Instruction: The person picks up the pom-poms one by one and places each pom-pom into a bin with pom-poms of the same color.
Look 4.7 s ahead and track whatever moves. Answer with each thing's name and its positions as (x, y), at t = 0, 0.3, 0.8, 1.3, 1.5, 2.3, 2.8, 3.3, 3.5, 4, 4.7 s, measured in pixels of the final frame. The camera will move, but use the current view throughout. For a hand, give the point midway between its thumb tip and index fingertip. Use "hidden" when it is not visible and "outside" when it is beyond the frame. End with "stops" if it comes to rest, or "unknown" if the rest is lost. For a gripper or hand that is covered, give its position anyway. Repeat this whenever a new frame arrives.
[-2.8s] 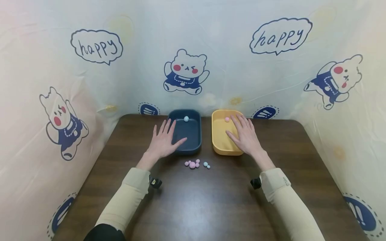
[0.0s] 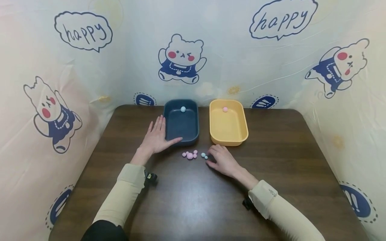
small light blue pom-pom: (206, 157) (206, 157) (205, 158) (206, 153) (207, 148) (199, 134) (194, 127) (191, 130) stops
right hand: (201, 159) (201, 159) (200, 159) (200, 154) (201, 150) (194, 135) (189, 128) (187, 127) (187, 128) (193, 136) (197, 149)

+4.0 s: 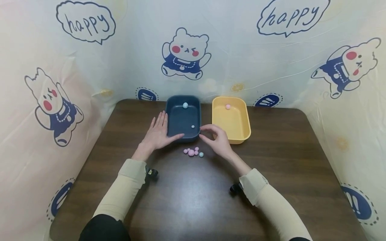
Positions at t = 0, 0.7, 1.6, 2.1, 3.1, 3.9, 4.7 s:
larger light blue pom-pom: (201, 155) (201, 155) (201, 155) (201, 155) (200, 153) (199, 142) (196, 131)
right hand: (195, 133) (198, 146) (196, 155) (195, 156) (195, 154) (194, 144) (190, 132)

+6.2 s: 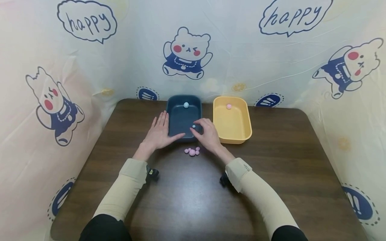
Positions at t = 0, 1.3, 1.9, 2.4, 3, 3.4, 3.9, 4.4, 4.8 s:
right hand: (186, 126) (195, 146) (196, 147) (195, 147) (193, 148) (192, 150) (193, 152) (195, 150) (198, 148)

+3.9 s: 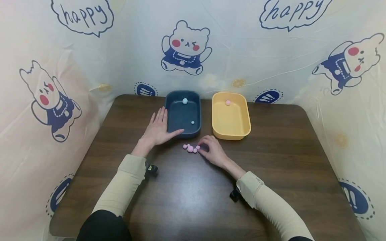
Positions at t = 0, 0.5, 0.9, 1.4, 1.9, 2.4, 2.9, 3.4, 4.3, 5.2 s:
pink pom-pom: (198, 147) (201, 145) (204, 143) (205, 140) (210, 135) (216, 128) (222, 123) (223, 121) hidden hidden
right hand: (192, 148) (194, 146) (197, 144) (199, 141) (204, 136) (210, 128) (216, 124) (217, 122) (215, 124) (202, 134)

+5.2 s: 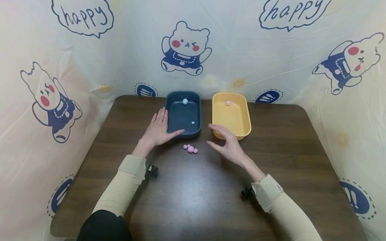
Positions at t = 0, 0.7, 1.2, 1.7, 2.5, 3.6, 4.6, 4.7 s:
right hand: (203, 135) (193, 149) (191, 150) (190, 150) (188, 150) (188, 152) (192, 150) (193, 150)

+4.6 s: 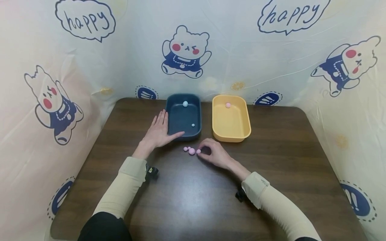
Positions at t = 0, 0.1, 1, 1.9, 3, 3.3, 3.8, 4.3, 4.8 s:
pink pom-pom: (198, 151) (199, 151) (208, 144) (215, 136) (225, 126) (225, 125) (222, 132) stops
right hand: (192, 153) (193, 152) (202, 146) (209, 137) (219, 126) (220, 126) (219, 126) (213, 128) (208, 134)

